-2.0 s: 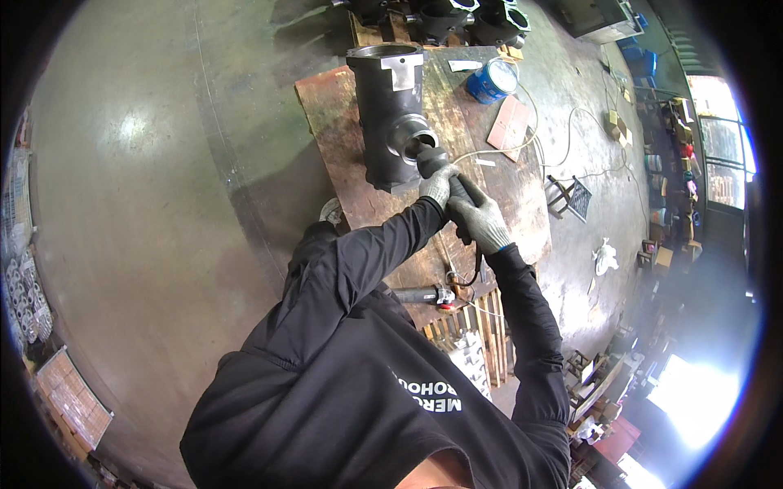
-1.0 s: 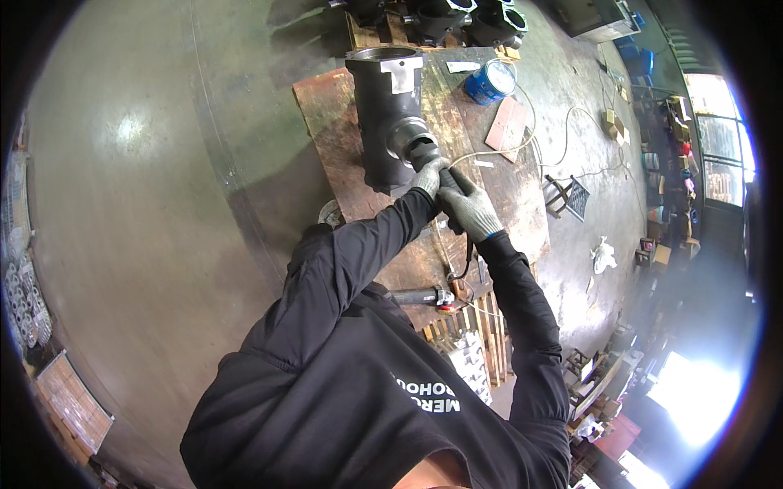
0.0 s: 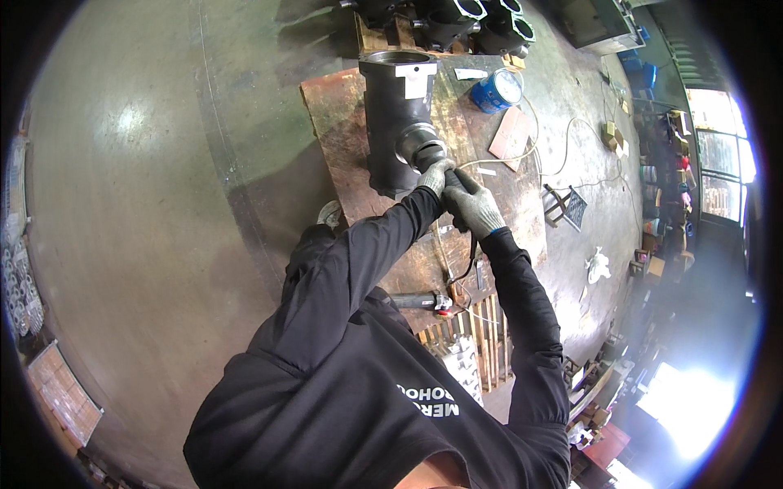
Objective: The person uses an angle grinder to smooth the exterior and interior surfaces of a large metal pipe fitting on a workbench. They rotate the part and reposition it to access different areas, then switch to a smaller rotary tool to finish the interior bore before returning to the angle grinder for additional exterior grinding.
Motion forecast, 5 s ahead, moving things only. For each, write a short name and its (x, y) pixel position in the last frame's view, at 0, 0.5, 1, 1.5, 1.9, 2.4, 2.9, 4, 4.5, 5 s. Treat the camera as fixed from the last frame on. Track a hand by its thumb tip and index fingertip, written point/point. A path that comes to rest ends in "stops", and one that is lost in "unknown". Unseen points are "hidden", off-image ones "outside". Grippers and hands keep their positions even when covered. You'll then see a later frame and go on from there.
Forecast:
straight grinder with wire brush: (449, 181) (464, 203) (465, 201) (453, 181) (471, 205) (467, 204) (453, 182) (456, 189) (453, 189) (462, 209)
left hand: (450, 161)/(457, 171) (462, 181)/(465, 187) (464, 179)/(469, 187) (453, 162)/(460, 172) (471, 183)/(473, 189) (466, 179)/(470, 186) (448, 157)/(458, 168) (450, 166)/(458, 175) (454, 166)/(458, 176) (458, 184)/(458, 190)
right hand: (449, 190)/(453, 174) (468, 216)/(470, 195) (469, 215)/(470, 193) (454, 191)/(453, 174) (475, 219)/(473, 199) (469, 217)/(468, 196) (455, 190)/(452, 171) (461, 203)/(457, 183) (459, 202)/(458, 182) (469, 224)/(468, 201)

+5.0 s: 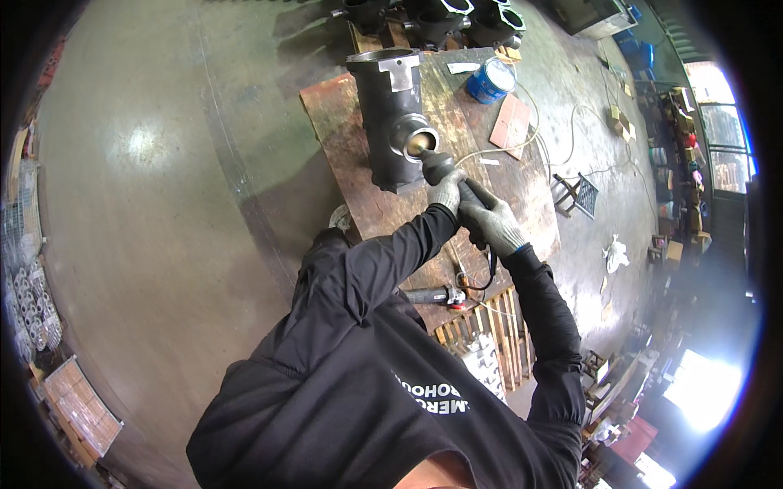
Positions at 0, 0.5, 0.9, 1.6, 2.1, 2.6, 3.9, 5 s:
straight grinder with wire brush: (460, 193) (445, 170) (451, 184) (448, 172) (451, 178) (465, 187) (453, 182) (443, 190)
left hand: (456, 171)/(457, 178) (442, 147)/(445, 157) (452, 162)/(452, 171) (449, 154)/(454, 165) (453, 158)/(459, 168) (465, 166)/(470, 175) (454, 164)/(458, 171) (442, 171)/(442, 179)
right hand: (464, 204)/(463, 183) (445, 178)/(446, 161) (456, 196)/(456, 175) (450, 181)/(452, 163) (451, 186)/(457, 167) (468, 198)/(469, 178) (456, 195)/(458, 177) (454, 208)/(454, 187)

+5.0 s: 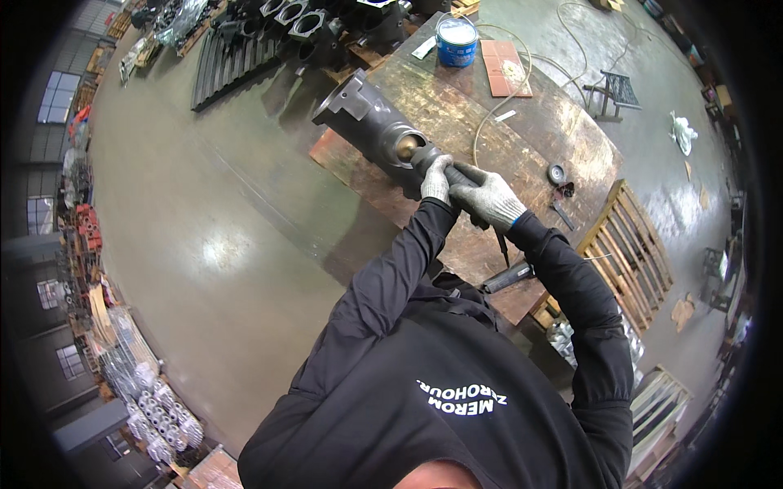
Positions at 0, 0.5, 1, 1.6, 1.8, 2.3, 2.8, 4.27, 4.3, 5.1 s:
straight grinder with wire brush: (453, 177) (459, 194) (506, 226) (524, 223) (512, 216) (503, 223) (510, 224) (471, 209) (469, 207) (447, 170)
left hand: (447, 158)/(454, 164) (457, 175)/(459, 180) (522, 228)/(507, 219) (340, 112)/(316, 100) (338, 98)/(322, 95) (335, 87)/(322, 97) (351, 59)/(337, 68) (354, 93)/(337, 100) (354, 95)/(337, 101) (444, 152)/(456, 161)
right hand: (457, 193)/(455, 171) (470, 210)/(468, 188) (499, 272)/(521, 237) (505, 237)/(513, 236) (496, 225)/(503, 227) (487, 232)/(498, 233) (493, 233)/(508, 236) (475, 252)/(492, 218) (474, 251)/(490, 218) (439, 165)/(448, 163)

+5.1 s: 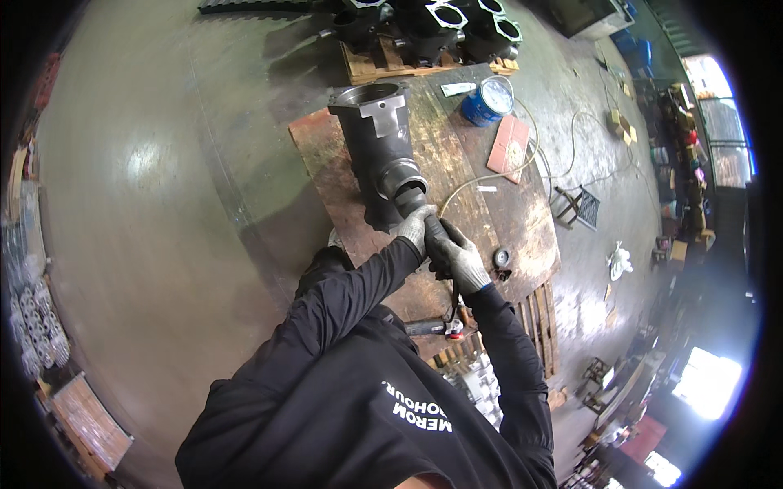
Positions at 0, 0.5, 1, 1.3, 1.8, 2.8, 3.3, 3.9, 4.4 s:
straight grinder with wire brush: (429, 227) (435, 221) (441, 219) (445, 230) (438, 220) (437, 223) (441, 237) (442, 216) (440, 217)
left hand: (431, 206)/(435, 217) (439, 200)/(451, 208) (440, 193)/(448, 199) (446, 204)/(453, 210) (438, 198)/(452, 208) (441, 202)/(445, 209) (445, 212)/(454, 221) (445, 191)/(460, 199) (445, 192)/(456, 202)
right hand: (437, 230)/(436, 224) (440, 233)/(444, 215) (438, 223)/(444, 208) (449, 241)/(453, 219) (443, 235)/(447, 213) (441, 232)/(446, 218) (443, 242)/(449, 233) (443, 222)/(448, 210) (441, 223)/(447, 215)

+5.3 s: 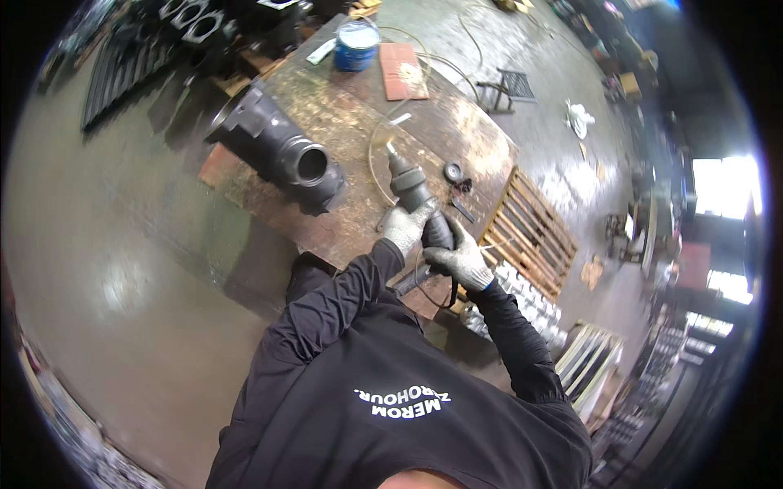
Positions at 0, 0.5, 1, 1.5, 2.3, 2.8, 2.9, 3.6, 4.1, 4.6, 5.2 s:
straight grinder with wire brush: (423, 210) (565, 149) (496, 181) (487, 177) (483, 171) stops
left hand: (435, 199)/(429, 198) (269, 264)/(266, 263) (210, 170)/(187, 161) (229, 106)/(207, 111) (250, 105)/(226, 116) (228, 98)/(223, 78) (180, 85)/(191, 61) (322, 151)/(312, 157) (414, 180)/(406, 182) (463, 150)/(445, 146) (150, 37)/(166, 16)
right hand: (428, 250)/(443, 210) (560, 181)/(581, 161) (485, 188)/(502, 189) (471, 187)/(491, 189) (440, 203)/(449, 199) (335, 175)/(342, 166) (373, 161)/(367, 151) (400, 297)/(406, 277) (411, 312)/(398, 302) (505, 274)/(494, 255) (386, 153)/(384, 147)

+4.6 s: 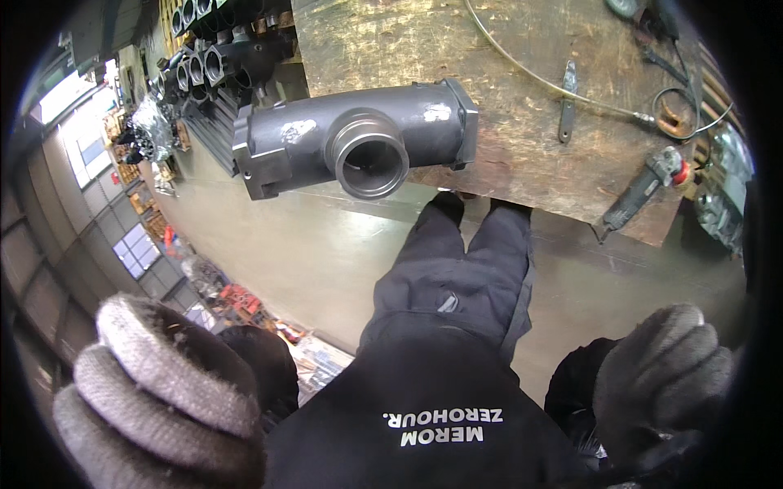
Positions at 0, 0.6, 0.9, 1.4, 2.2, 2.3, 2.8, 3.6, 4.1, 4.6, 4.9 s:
dark metal pipe fitting: (355, 137) (355, 137) (351, 127) (375, 122) (447, 156) (472, 165) (477, 166) (430, 157) (404, 150) (405, 130) (417, 101)
angle grinder with red head: (644, 188) (644, 188) (644, 188) (644, 188) (644, 188) (644, 188) (644, 188) (644, 188) (650, 173) (646, 227) (640, 270)
left hand: outside (121, 309)/(108, 290) (271, 151)/(273, 142) (313, 141)/(318, 122) (338, 181)/(337, 147) (361, 192)/(349, 147) (343, 166)/(355, 115) (345, 159)/(348, 108) (340, 177)/(290, 138) (349, 196)/(308, 159) (336, 144)/(311, 91)
right hand: (645, 487)/(661, 452) (298, 327)/(302, 280) (392, 134)/(441, 133) (420, 116)/(445, 126) (564, 141)/(553, 158) (578, 151)/(565, 161) (545, 209)/(536, 202) (584, 202)/(594, 217) (615, 168)/(650, 187) (630, 222)/(644, 209) (625, 272)/(642, 246)

